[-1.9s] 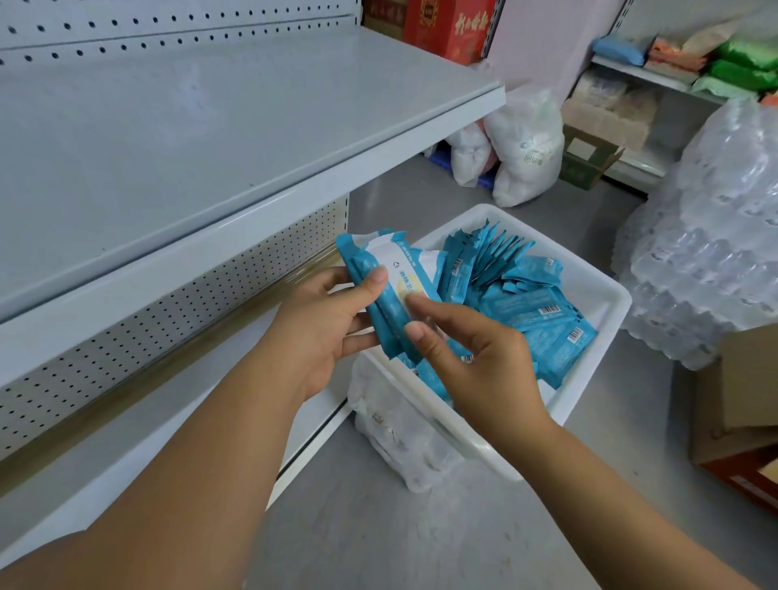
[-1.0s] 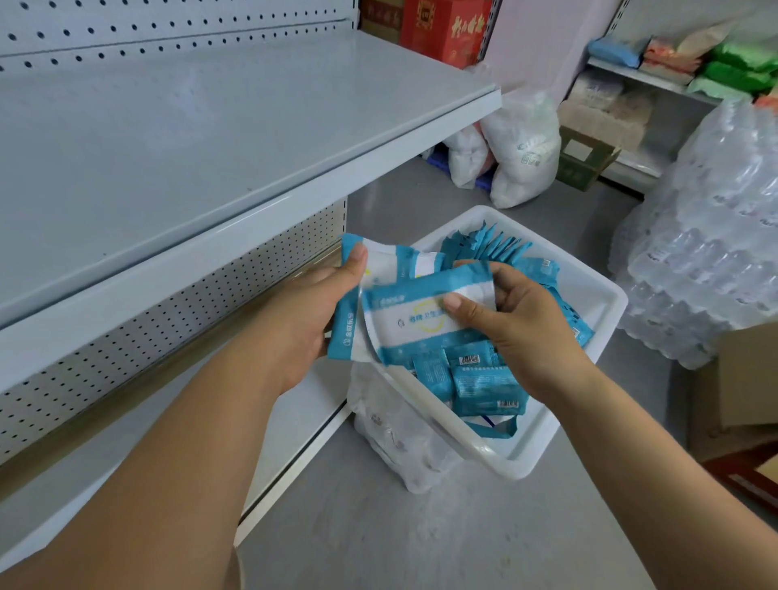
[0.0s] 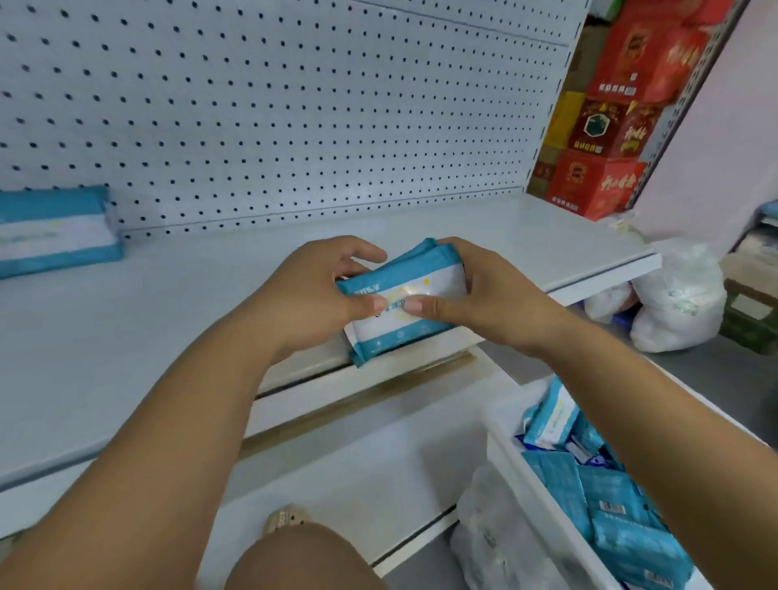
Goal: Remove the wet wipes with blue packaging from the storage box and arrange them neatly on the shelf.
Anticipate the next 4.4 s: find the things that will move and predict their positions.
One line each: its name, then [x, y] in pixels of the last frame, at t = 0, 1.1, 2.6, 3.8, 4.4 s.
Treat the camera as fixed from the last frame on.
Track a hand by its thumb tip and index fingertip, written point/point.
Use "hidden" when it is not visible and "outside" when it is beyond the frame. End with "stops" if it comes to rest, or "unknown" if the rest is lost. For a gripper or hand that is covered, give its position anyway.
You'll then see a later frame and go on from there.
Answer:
blue and white wet wipe packs: [404, 300] [28, 253] [19, 243] stops
left hand: [385, 307]/[390, 261] outside [185, 309]/[153, 272] [539, 489]/[533, 448] [534, 478]/[522, 451]
right hand: [408, 297]/[416, 262] [55, 250]/[99, 230] [279, 291]/[280, 246] [624, 549]/[623, 518] [570, 462]/[595, 484]

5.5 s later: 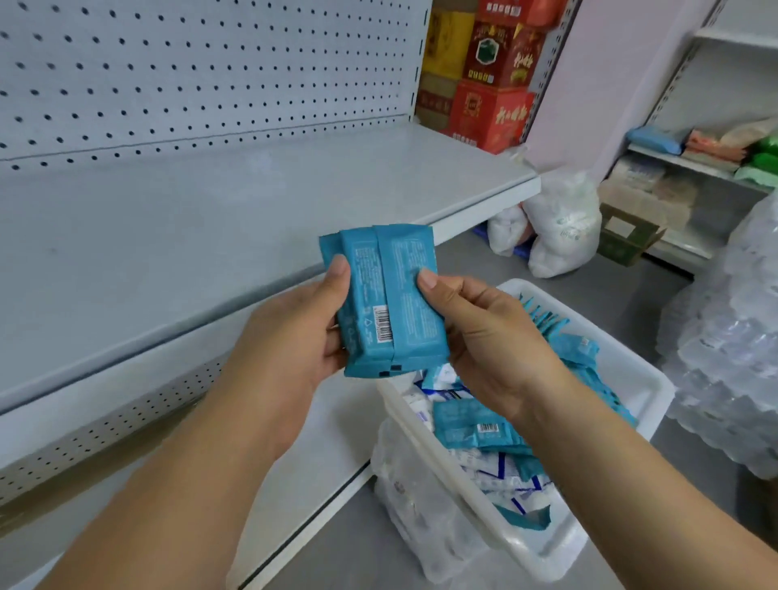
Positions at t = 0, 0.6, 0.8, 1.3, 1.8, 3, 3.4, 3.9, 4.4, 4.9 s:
blue and white wet wipe packs: [387, 299] outside outside outside outside outside outside outside outside outside
left hand: [350, 268]/[373, 278] outside outside outside outside outside outside outside outside outside
right hand: [425, 280]/[408, 292] outside outside outside outside outside outside outside outside outside

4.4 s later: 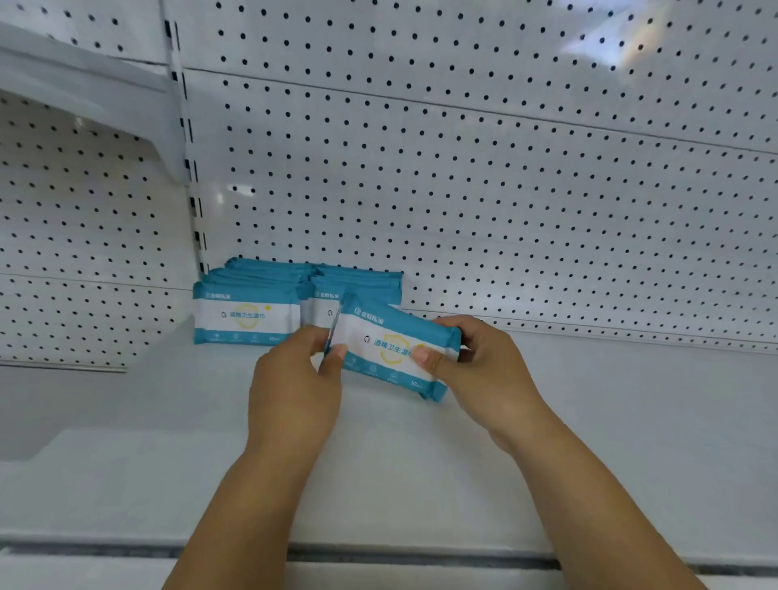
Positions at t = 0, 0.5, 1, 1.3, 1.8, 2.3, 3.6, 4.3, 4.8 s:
blue and white wet wipe packs: [391, 347] [351, 322] stops
left hand: [336, 339]/[330, 334] [306, 361]/[287, 348] [313, 360]/[290, 347] [368, 367]/[338, 337] [756, 519]/[699, 436] outside outside outside outside
right hand: [416, 351]/[423, 332] [373, 321]/[383, 288] [369, 337]/[384, 287] [447, 373]/[448, 318] outside/[773, 446] outside outside outside outside

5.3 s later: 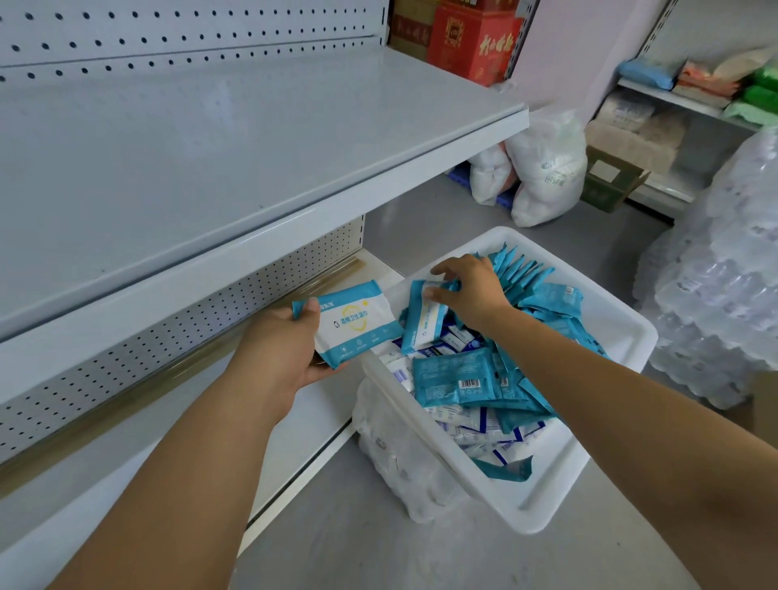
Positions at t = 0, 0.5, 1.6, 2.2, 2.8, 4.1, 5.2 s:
blue and white wet wipe pack: [353, 322] [348, 326] [229, 204] outside outside outside outside
blue and white wet wipe pack: [425, 315] [450, 301] [230, 199] outside outside outside outside
left hand: [318, 302]/[335, 313] [305, 298]/[323, 313] [192, 199]/[188, 178] outside outside outside [397, 349]/[376, 309]
right hand: [426, 290]/[435, 274] [476, 267]/[481, 281] [300, 144]/[319, 190] outside outside outside [484, 258]/[500, 265]

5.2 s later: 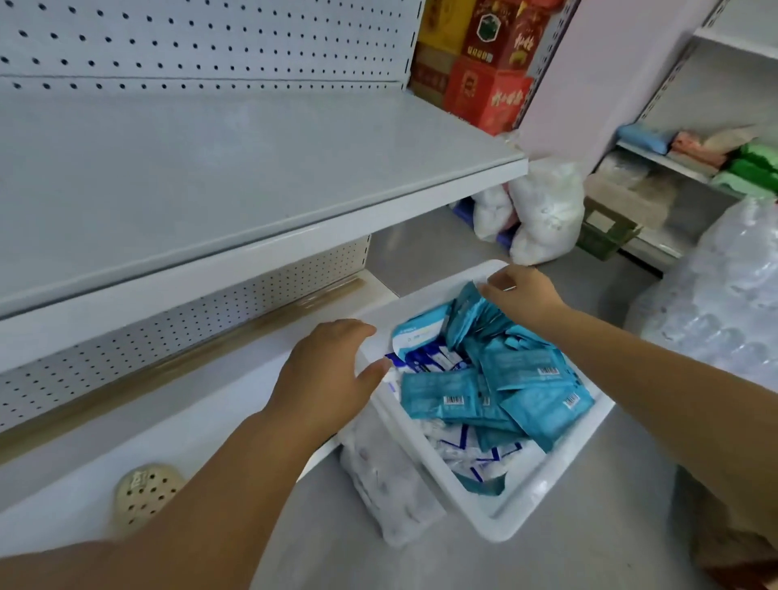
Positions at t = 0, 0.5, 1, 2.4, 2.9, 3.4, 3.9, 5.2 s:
blue and white wet wipe packs: [463, 314] [460, 315] [470, 296] [433, 314] [426, 313] [394, 277] [216, 140] outside
left hand: [390, 355]/[375, 317] [397, 346]/[376, 337] [425, 298]/[426, 322] [382, 285]/[401, 291] [388, 292]/[401, 291] [383, 285]/[386, 277] [221, 164]/[244, 167] outside
right hand: [477, 284]/[491, 292] [468, 295]/[487, 309] [486, 290]/[492, 291] [480, 304]/[468, 298] [463, 295]/[454, 290] [437, 242]/[428, 255] [264, 142]/[269, 121] outside

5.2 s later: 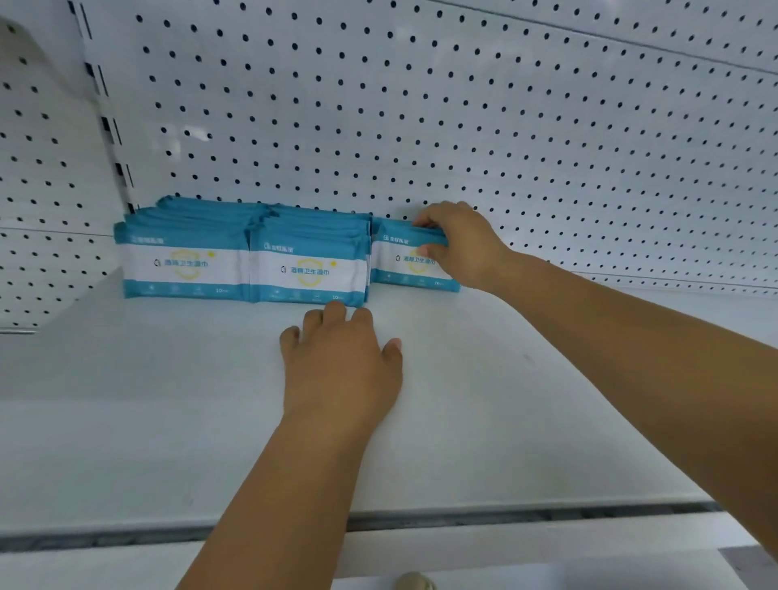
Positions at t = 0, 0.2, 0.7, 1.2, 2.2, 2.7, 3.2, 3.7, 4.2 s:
blue and white wet wipe packs: [413, 257] [414, 256] [413, 256] [434, 263] hidden hidden hidden hidden hidden
left hand: [395, 330]/[367, 319] [391, 332]/[365, 324] [392, 334]/[363, 323] [455, 350]/[421, 306] outside outside outside outside outside
right hand: [422, 249]/[418, 227] [429, 255]/[427, 223] [425, 256]/[427, 220] [519, 345]/[516, 285] outside outside outside outside outside

